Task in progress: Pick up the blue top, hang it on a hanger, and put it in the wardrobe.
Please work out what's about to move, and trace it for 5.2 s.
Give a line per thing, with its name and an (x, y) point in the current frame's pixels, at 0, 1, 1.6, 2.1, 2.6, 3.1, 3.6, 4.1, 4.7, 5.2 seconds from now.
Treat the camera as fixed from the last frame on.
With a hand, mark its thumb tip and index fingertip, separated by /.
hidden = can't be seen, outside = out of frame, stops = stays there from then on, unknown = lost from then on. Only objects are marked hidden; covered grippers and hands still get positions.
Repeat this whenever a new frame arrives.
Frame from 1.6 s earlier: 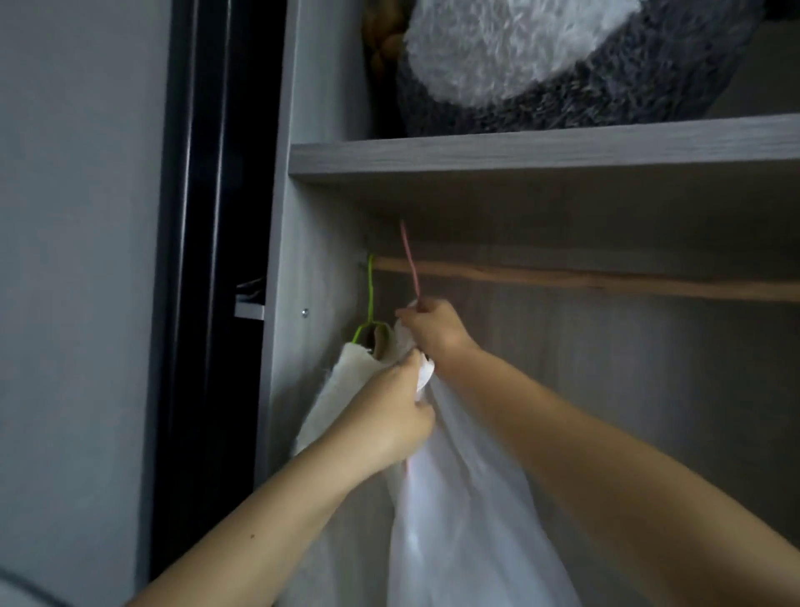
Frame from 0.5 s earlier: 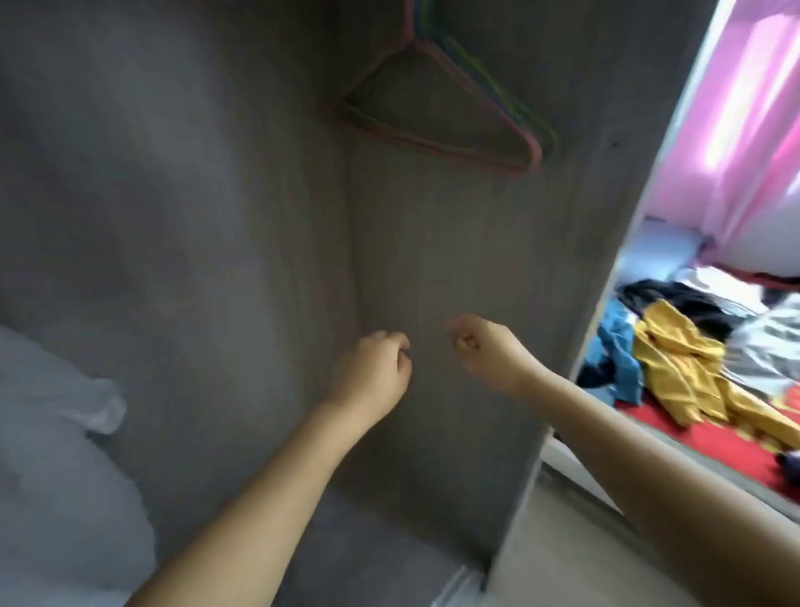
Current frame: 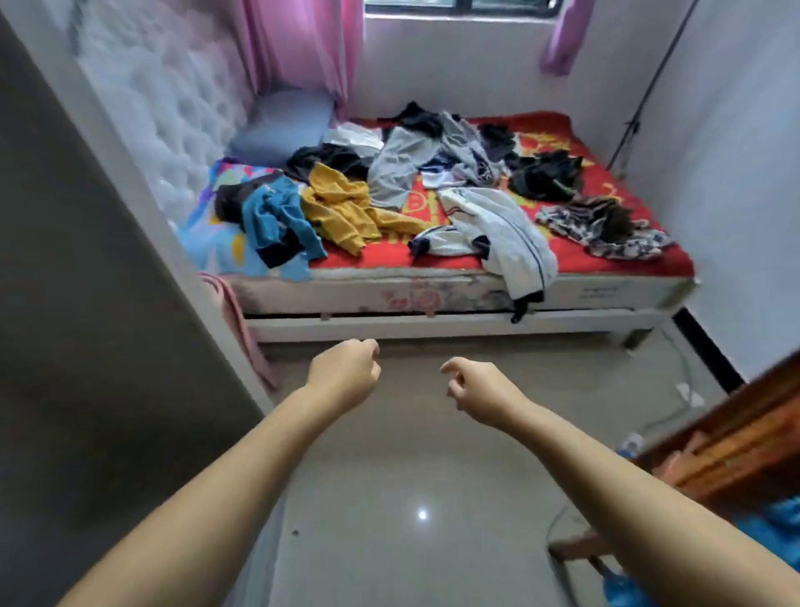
blue sleeveless top: (750, 551) (750, 551) (750, 551) (769, 586) outside outside (528, 596) (410, 393) (164, 354) outside
left hand: (370, 357)/(373, 353) outside outside (773, 555)/(759, 547) outside outside (572, 428)/(587, 452) (308, 279)/(320, 291) outside outside
right hand: (451, 379)/(440, 370) outside outside outside/(793, 568) outside outside (601, 472)/(537, 486) (400, 229)/(391, 252) (154, 138)/(136, 135) outside

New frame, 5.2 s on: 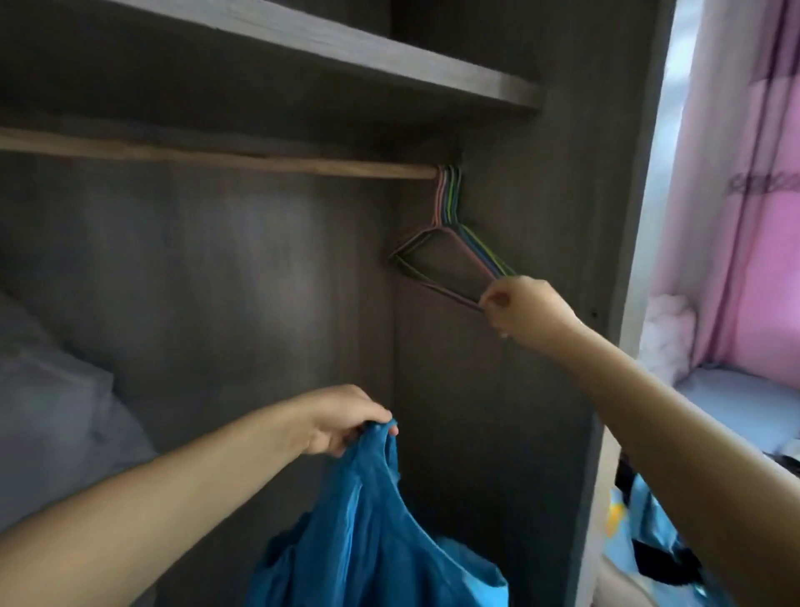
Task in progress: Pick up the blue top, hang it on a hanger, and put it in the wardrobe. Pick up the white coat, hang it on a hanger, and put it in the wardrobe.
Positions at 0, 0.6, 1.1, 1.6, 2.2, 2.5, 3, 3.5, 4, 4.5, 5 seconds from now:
blue sleeveless top: (369, 538) (330, 447) (339, 513) (308, 551) (305, 582) (228, 506) (30, 433) (18, 463) (9, 471) (9, 471) hidden
pink hanger: (448, 263) (452, 255) (429, 312) (373, 465) (350, 455) (213, 387) outside outside outside hidden hidden
left hand: (388, 419)/(394, 434) (331, 344)/(335, 349) (311, 369)/(318, 370) (228, 386)/(237, 385) (200, 397)/(200, 396) (204, 360)/(219, 374) outside outside (172, 351)/(181, 328) (462, 497)/(471, 500) outside
right hand: (495, 300)/(485, 308) (451, 234)/(457, 229) (463, 294)/(435, 297) (369, 403)/(353, 436) (316, 395)/(303, 411) (184, 326)/(177, 301) outside outside (239, 346)/(230, 331) (549, 538)/(541, 541) outside

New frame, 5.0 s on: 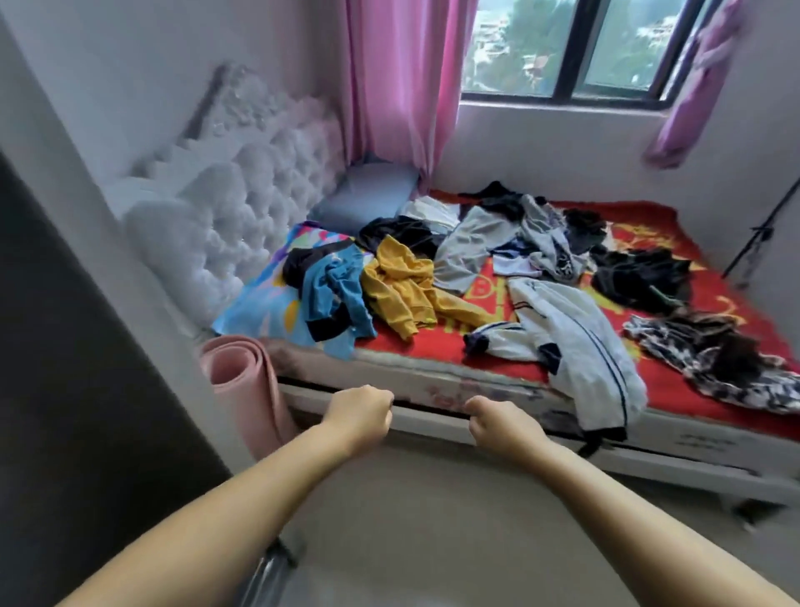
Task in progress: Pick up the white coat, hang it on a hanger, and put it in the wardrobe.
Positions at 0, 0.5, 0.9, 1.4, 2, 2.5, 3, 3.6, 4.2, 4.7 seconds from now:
white coat with navy stripes: (572, 350) (572, 350) (572, 350) (572, 350) (572, 350) (562, 333) (550, 270) (511, 234) (441, 342) (279, 573)
left hand: (388, 402)/(384, 406) (524, 361)/(520, 370) (501, 294)/(500, 304) (522, 277)/(520, 286) (540, 296)/(535, 300) (528, 295)/(531, 295) (521, 256)/(528, 252) (446, 272)/(437, 279) (369, 258)/(366, 236) outside
right hand: (470, 414)/(463, 403) (598, 384)/(587, 380) (559, 309)/(553, 314) (584, 294)/(578, 304) (584, 287)/(579, 287) (587, 299)/(582, 301) (569, 243)/(562, 239) (496, 187)/(511, 183) (438, 255)/(425, 242) (219, 369)/(196, 410)

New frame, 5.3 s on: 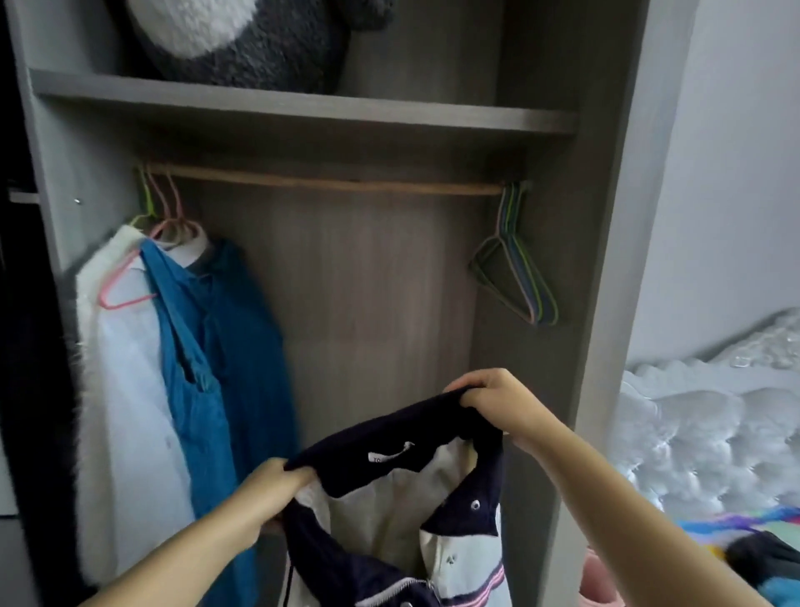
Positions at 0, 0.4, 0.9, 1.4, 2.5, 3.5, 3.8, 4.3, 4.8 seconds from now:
white coat with navy stripes: (400, 513) (375, 424) (338, 385) (320, 418) (322, 455) (349, 483) (348, 463) (260, 351) (200, 330)
pale pink hanger: (502, 273) (500, 267) (505, 269) (450, 325) hidden (381, 438) (377, 388) (236, 257) (180, 225)
left hand: (319, 471)/(317, 488) (366, 346)/(369, 357) (335, 320)/(340, 333) (335, 329)/(336, 338) (306, 328)/(311, 332) (387, 384)/(364, 388) (342, 364)/(338, 370) (253, 282)/(249, 267) (167, 246)/(173, 231)
right hand: (467, 403)/(444, 400) (483, 240)/(486, 237) (510, 251)/(514, 254) (446, 289)/(443, 299) unknown

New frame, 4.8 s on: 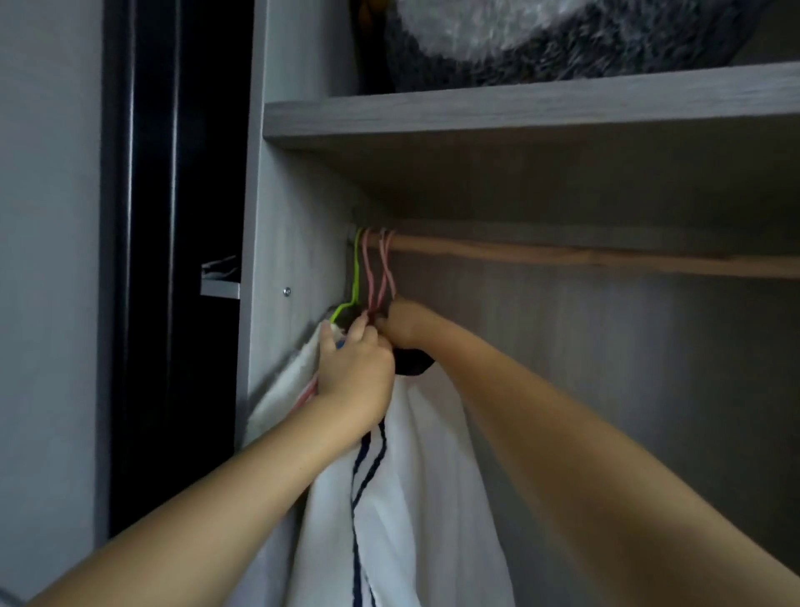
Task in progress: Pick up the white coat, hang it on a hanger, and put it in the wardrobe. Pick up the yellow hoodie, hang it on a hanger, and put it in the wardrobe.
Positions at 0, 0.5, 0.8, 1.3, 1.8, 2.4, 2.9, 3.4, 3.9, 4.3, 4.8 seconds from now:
white coat with navy stripes: (400, 488) (403, 510) (357, 494) stops
left hand: (375, 353)/(382, 328) (418, 386)/(436, 349) (555, 497)/(561, 473) unknown
right hand: (375, 319)/(384, 323) (460, 369)/(469, 346) (639, 478)/(633, 443) unknown

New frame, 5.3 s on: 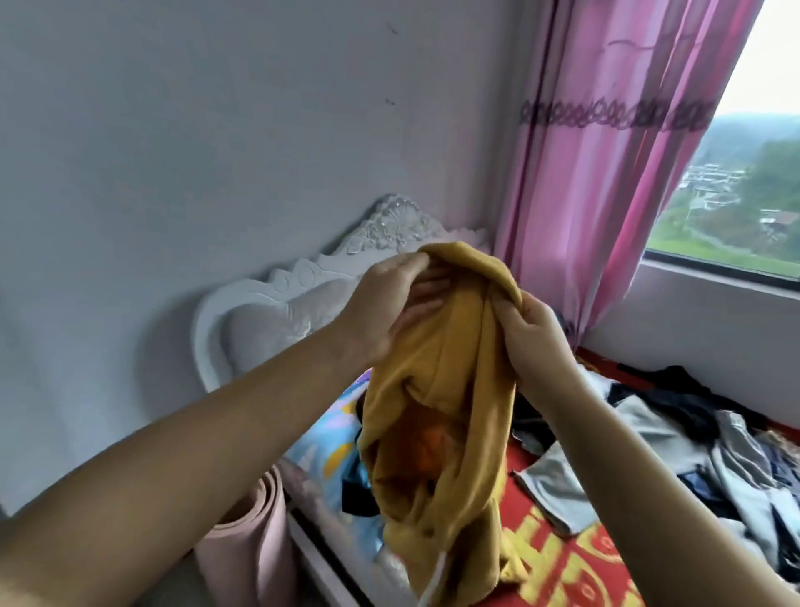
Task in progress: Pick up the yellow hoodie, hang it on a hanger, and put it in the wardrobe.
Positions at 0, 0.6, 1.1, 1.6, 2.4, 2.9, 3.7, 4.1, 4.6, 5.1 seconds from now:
yellow hoodie: (444, 426) outside hidden hidden hidden outside outside hidden hidden outside
left hand: (428, 257)/(447, 258) outside/(223, 604) unknown
right hand: (492, 288)/(474, 301) (418, 227)/(396, 244) outside unknown

